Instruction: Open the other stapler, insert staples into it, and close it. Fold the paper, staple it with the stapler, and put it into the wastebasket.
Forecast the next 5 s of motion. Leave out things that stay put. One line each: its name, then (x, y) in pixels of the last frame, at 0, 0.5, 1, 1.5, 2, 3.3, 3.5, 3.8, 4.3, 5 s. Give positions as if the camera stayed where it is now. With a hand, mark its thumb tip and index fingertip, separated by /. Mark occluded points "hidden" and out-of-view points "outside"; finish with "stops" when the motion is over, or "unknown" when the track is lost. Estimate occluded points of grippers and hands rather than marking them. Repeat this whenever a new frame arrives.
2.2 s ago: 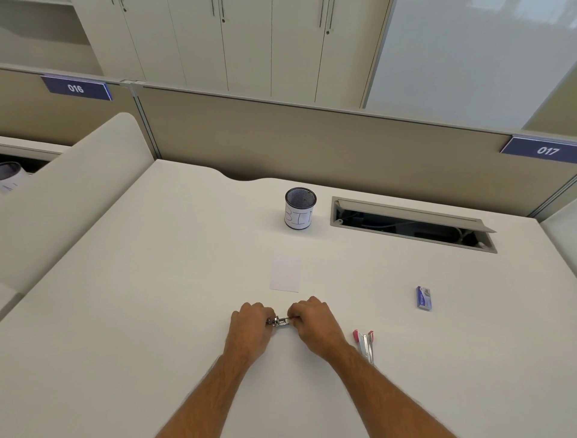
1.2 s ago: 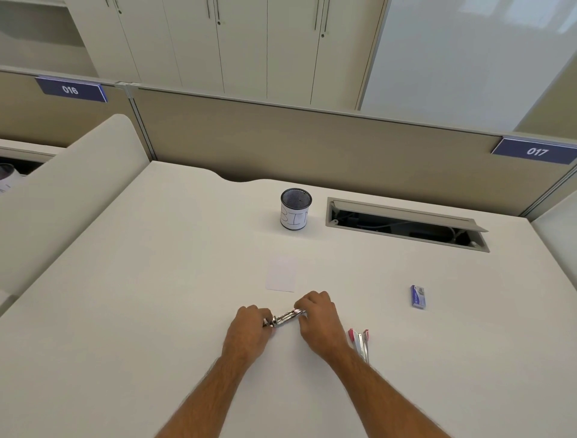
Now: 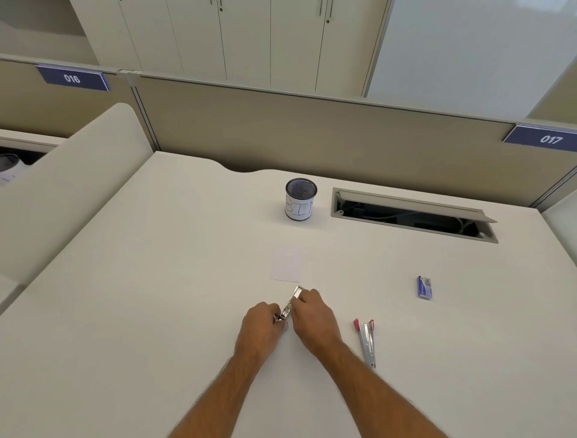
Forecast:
silver metal stapler: (285, 310) (287, 311) (295, 304) (311, 292) (310, 289) (268, 300) (272, 298) (279, 303) stops
left hand: (281, 320)/(278, 322) (279, 321)/(275, 324) (287, 315)/(283, 316) (302, 304)/(297, 302) (301, 290)/(298, 266) (250, 253)/(264, 283) (250, 254)/(268, 274) (249, 264)/(258, 275) (271, 262)/(272, 253) (295, 263)/(288, 236)
right hand: (302, 310)/(297, 310) (302, 315)/(299, 291) (299, 302)/(299, 296) (314, 284)/(317, 274) (315, 285)/(307, 272) (261, 304)/(269, 308) (267, 301)/(277, 302) (270, 303)/(283, 300) (275, 280)/(291, 294) (293, 270)/(310, 279)

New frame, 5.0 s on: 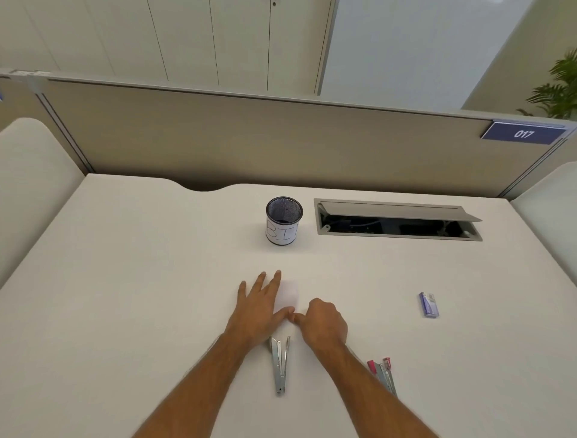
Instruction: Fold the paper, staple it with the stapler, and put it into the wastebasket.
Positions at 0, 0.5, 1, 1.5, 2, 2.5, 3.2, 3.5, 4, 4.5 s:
small white paper: (284, 300) (287, 300) (311, 313) (340, 312) (333, 330) (324, 331) (323, 332) (326, 332) (326, 318) (302, 320)
left hand: (290, 303)/(276, 269) (278, 302)/(281, 270) (296, 292)/(299, 268) (342, 313)/(332, 308) (325, 326)/(326, 311) (318, 325)/(320, 324) (315, 326)/(311, 311) (318, 325)/(321, 313) (327, 339)/(320, 322) (289, 321)/(292, 324)
right hand: (289, 310)/(310, 320) (290, 313)/(309, 314) (317, 296)/(313, 292) (347, 315)/(338, 307) (351, 310)/(344, 318) (340, 336)/(342, 322) (339, 337)/(343, 317) (339, 332)/(344, 314) (335, 325)/(341, 308) (318, 323)/(318, 310)

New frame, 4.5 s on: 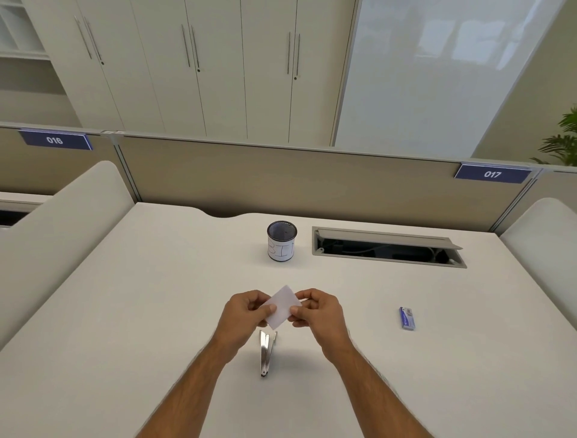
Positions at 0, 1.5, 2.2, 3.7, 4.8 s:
silver metal stapler: (267, 351) (280, 322) (291, 321) (275, 347) (271, 357)
small white paper: (281, 306) (264, 304) (281, 310) (239, 310) (271, 294)
left hand: (272, 307)/(273, 309) (252, 302)/(257, 306) (278, 298)/(280, 313) (237, 311)/(233, 308) (263, 303)/(269, 299)
right hand: (294, 310)/(295, 301) (275, 313)/(267, 317) (285, 311)/(287, 328) (267, 339)/(281, 350) (274, 299)/(276, 305)

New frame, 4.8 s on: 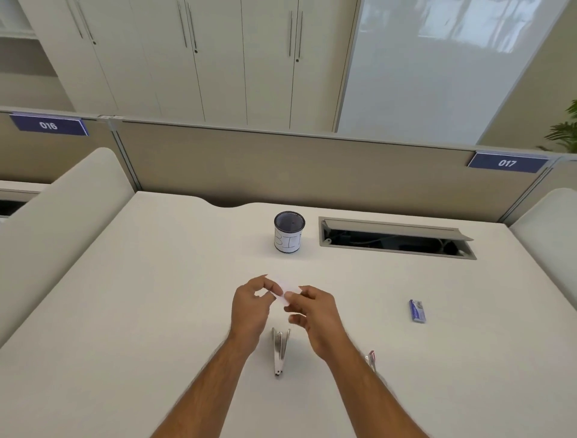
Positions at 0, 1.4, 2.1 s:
small white paper: (283, 288) (297, 219) (286, 227)
left hand: (274, 297)/(281, 294) (277, 238)/(274, 235) (265, 244)/(269, 238)
right hand: (286, 294)/(288, 300) (313, 222)/(309, 218) (297, 222)/(291, 226)

